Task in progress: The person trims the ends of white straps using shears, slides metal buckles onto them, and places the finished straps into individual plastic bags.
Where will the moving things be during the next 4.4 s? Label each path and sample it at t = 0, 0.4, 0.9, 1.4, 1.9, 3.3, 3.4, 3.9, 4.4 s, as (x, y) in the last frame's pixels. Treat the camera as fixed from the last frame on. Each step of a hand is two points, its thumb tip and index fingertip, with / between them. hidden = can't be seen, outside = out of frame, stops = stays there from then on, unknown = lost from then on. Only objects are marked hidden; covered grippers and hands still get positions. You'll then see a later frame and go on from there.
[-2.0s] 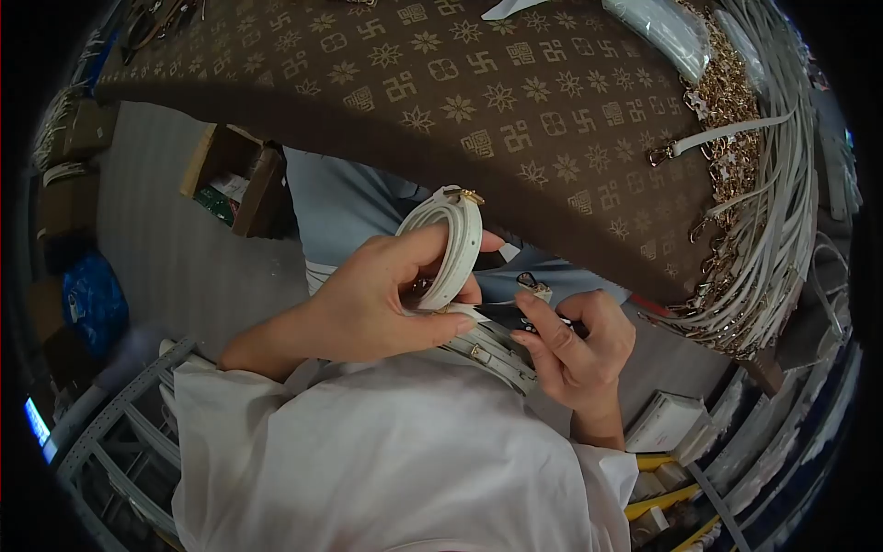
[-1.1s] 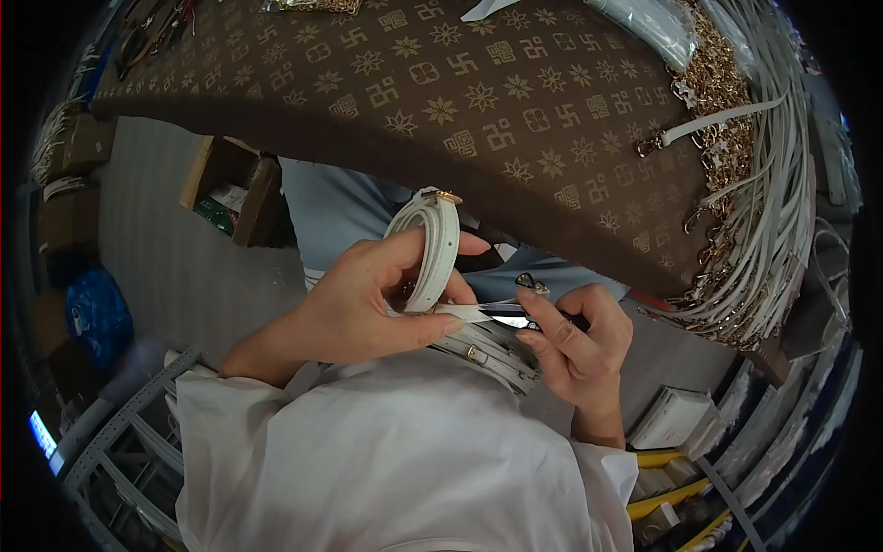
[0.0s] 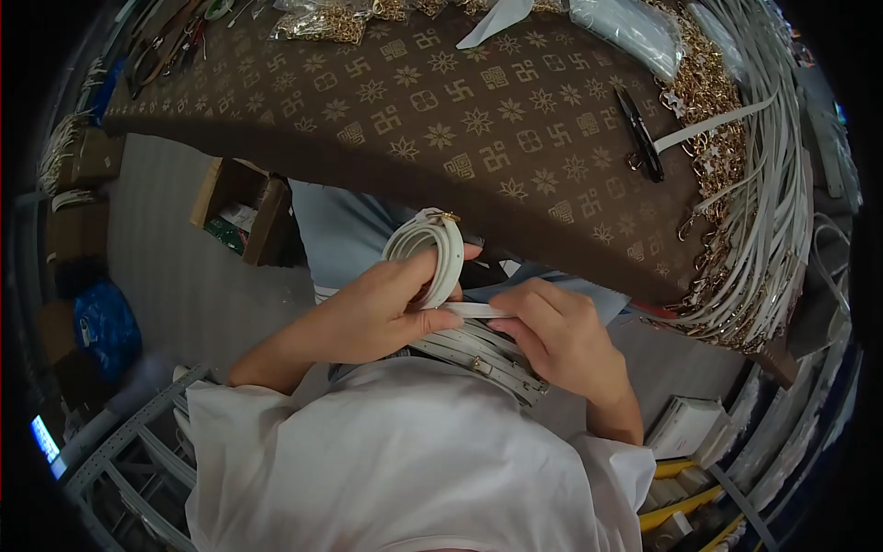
coiled white strap with gold clasps: (428, 258) (469, 322) (456, 338) (461, 342) (450, 344) (508, 250) (502, 252) (504, 243) (569, 259)
clear plastic bag with gold chain: hidden hidden hidden hidden hidden outside (482, 45) (530, 112) (572, 146)
left hand: (459, 318)/(470, 259) (478, 358)/(448, 348) (481, 322)/(457, 356) (482, 321)/(483, 369) (484, 310)/(463, 349) (460, 10)/(458, 5) (509, 126)/(507, 113) (526, 141)/(524, 133) (558, 220)/(563, 213)
right hand: (495, 330)/(505, 309) (491, 329)/(489, 306) (465, 381)/(469, 304) (491, 347)/(503, 324) (478, 349)/(494, 344) (538, 267)/(562, 254) (531, 273)/(559, 260) (522, 268)/(551, 267) (596, 256)/(572, 275)

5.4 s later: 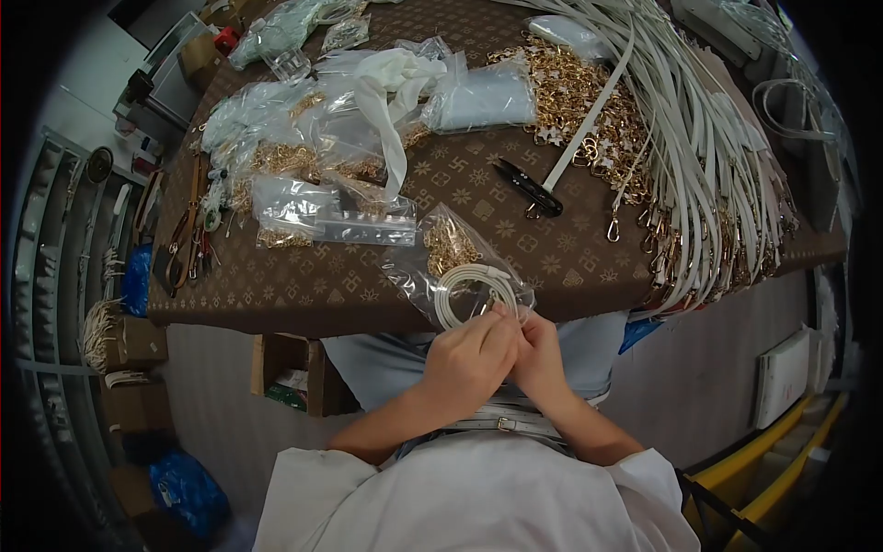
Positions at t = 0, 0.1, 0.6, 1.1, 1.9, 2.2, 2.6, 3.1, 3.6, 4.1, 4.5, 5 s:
coiled white strap with gold clasps: (475, 297) (487, 293) (463, 284) (446, 264) (431, 272) (461, 337) (464, 319) (482, 347) (498, 373) outside stops
clear plastic bag with gold chain: (458, 269) (463, 269) (452, 264) (454, 262) (422, 276) (458, 333) (459, 316) (456, 354) (498, 376) outside outside outside
white strap with gold clasps: hidden hidden hidden hidden hidden hidden hidden hidden hidden (502, 399) (513, 388) (539, 386)
left hand: (511, 340)/(510, 332) (500, 346)/(498, 338) (440, 302)/(469, 293) (457, 307)/(478, 293) (284, 372)/(319, 351) (423, 328)/(418, 300) (423, 324)/(421, 312) (422, 382)/(430, 374) (437, 412)/(431, 412) outside (503, 301)/(514, 287) (488, 396)/(484, 415)
right hand: (506, 306)/(489, 325) (512, 301)/(494, 323) (509, 325)/(501, 303) (489, 307)/(484, 279) (458, 253)/(476, 240) (439, 308)/(460, 291) (469, 298)/(491, 296) (476, 372)/(485, 358) (550, 418)/(591, 394) (552, 413)/(556, 404) (558, 397)/(564, 393) (602, 382)/(600, 375)

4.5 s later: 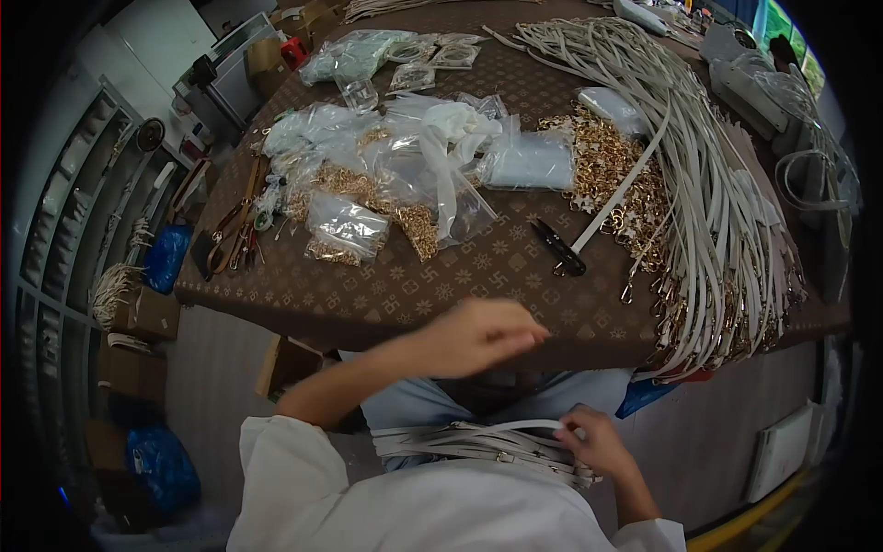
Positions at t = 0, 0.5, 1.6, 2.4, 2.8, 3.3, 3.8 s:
white strap with gold clasps: (517, 425) (543, 421) (502, 410) (489, 412) (490, 413) (501, 356) (506, 352)
left hand: (525, 337)/(535, 328) (497, 422)/(489, 440) (459, 418)/(460, 427) (459, 418)/(444, 421) (456, 416)/(451, 409) (492, 387)/(513, 372) (498, 386)/(517, 375)
right hand: (557, 438)/(563, 436) (600, 426)/(598, 421) (545, 405)/(549, 404) (521, 418)/(519, 413) (522, 418)/(521, 413) (511, 406)/(515, 398) (513, 402)/(517, 399)

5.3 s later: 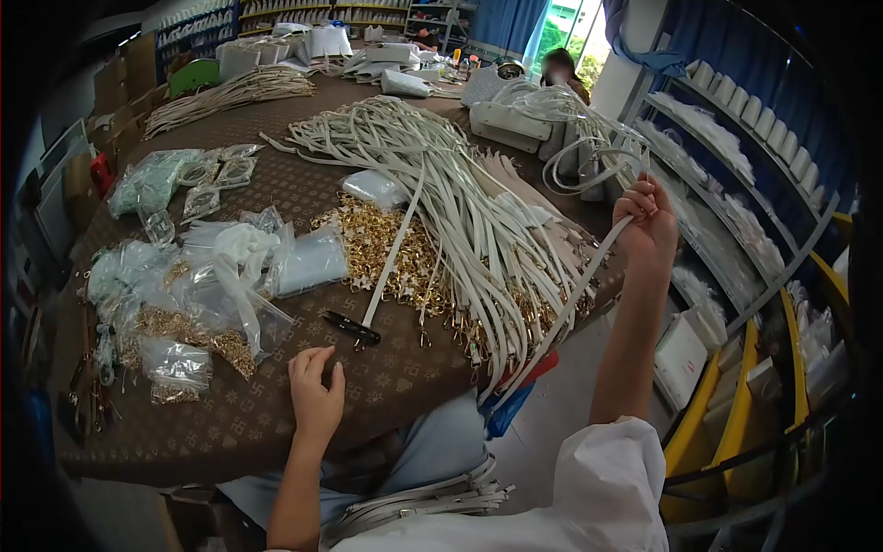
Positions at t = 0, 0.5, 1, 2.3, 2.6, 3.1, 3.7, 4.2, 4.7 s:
white strap with gold clasps: (577, 294) (586, 291) (585, 292) (415, 342) (382, 329) (411, 125) hidden hidden hidden
left hand: (335, 368)/(330, 351) (337, 369)/(333, 352) (337, 369)/(332, 351) (428, 379)/(431, 369) (398, 452)/(393, 435) (231, 411)/(229, 403) stops
right hand: (652, 177)/(646, 175) (676, 175)/(668, 169) (675, 173)/(666, 168) (448, 304)/(431, 306) (388, 413)/(391, 416) (470, 59)/(464, 73) outside (367, 179)/(365, 177) (353, 324)/(359, 314)

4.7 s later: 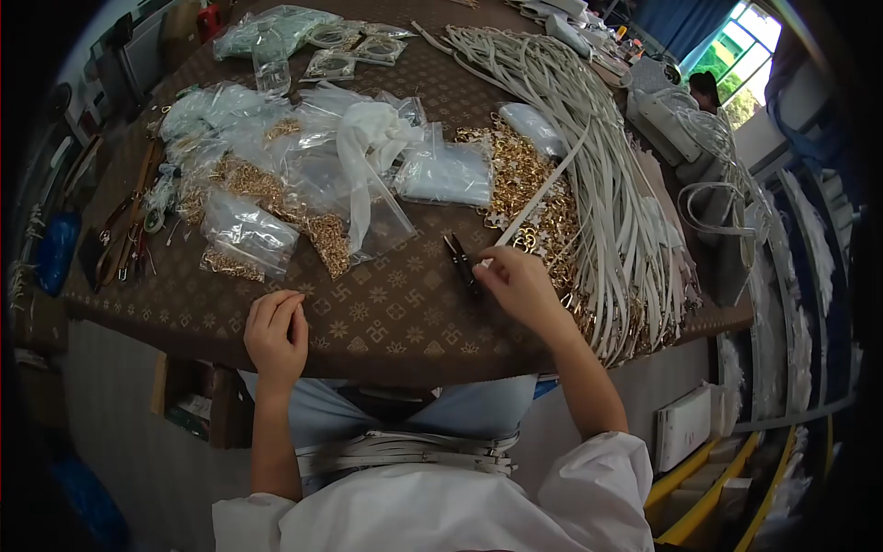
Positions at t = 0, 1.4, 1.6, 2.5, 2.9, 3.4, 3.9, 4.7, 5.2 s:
black thread shears: (462, 264) (453, 272) (453, 272) (453, 272) (453, 272) (453, 272) (453, 272) (452, 259) (427, 383)
white strap with gold clasps: hidden (448, 407) (389, 402) (436, 421) (430, 441) (403, 425) (404, 421) (361, 358) (382, 371)
left hand: (297, 307)/(299, 299) (337, 420)/(342, 416) (334, 425)/(336, 418) (361, 445)/(380, 445) (380, 440)/(391, 427) (372, 417)/(377, 398) (385, 423)/(383, 400) (352, 372)/(379, 374) (374, 393)/(392, 369)
right hand: (483, 265)/(492, 256) (587, 390)/(587, 398) (496, 416)/(494, 394) (522, 379)/(527, 390) (473, 439)/(472, 444) (431, 430)/(427, 431) (431, 428)/(427, 427) (450, 266)/(467, 258) (420, 389)/(418, 353)

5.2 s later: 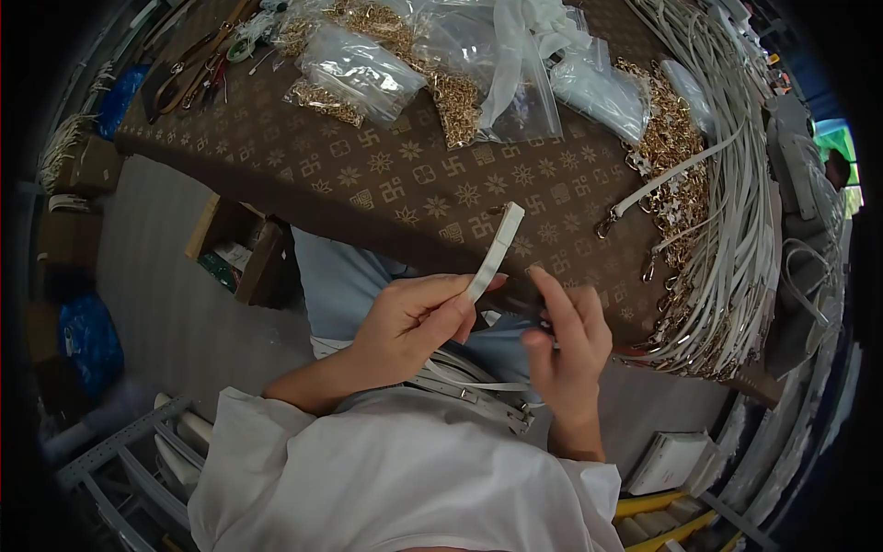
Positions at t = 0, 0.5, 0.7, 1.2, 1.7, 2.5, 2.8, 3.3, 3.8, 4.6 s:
black thread shears: (531, 312) (503, 303) (503, 304) (503, 307) (547, 273) (594, 198) (594, 198) (594, 198) (593, 192) (509, 316)
white strap with gold clasps: (484, 277) (488, 277) (489, 277) (491, 278) (495, 292) (446, 285) (452, 294) (451, 291) (462, 276) (472, 295)
left hand: (464, 301)/(496, 279) (469, 302)/(497, 289) (469, 303)/(495, 290) (472, 304)/(494, 292) (473, 305)/(490, 316) (395, 256)/(417, 247) (404, 271)/(424, 256) (435, 282)/(454, 271) (452, 295)/(479, 295) (465, 325)/(475, 327)
right hand: (521, 316)/(540, 271) (496, 323)/(515, 282) (495, 324)/(515, 283) (500, 320)/(519, 286) (508, 266)/(512, 272) (513, 316)/(500, 320) (522, 324)/(511, 326) (508, 330)/(501, 334) (603, 206)/(607, 203) (499, 341)/(516, 288)

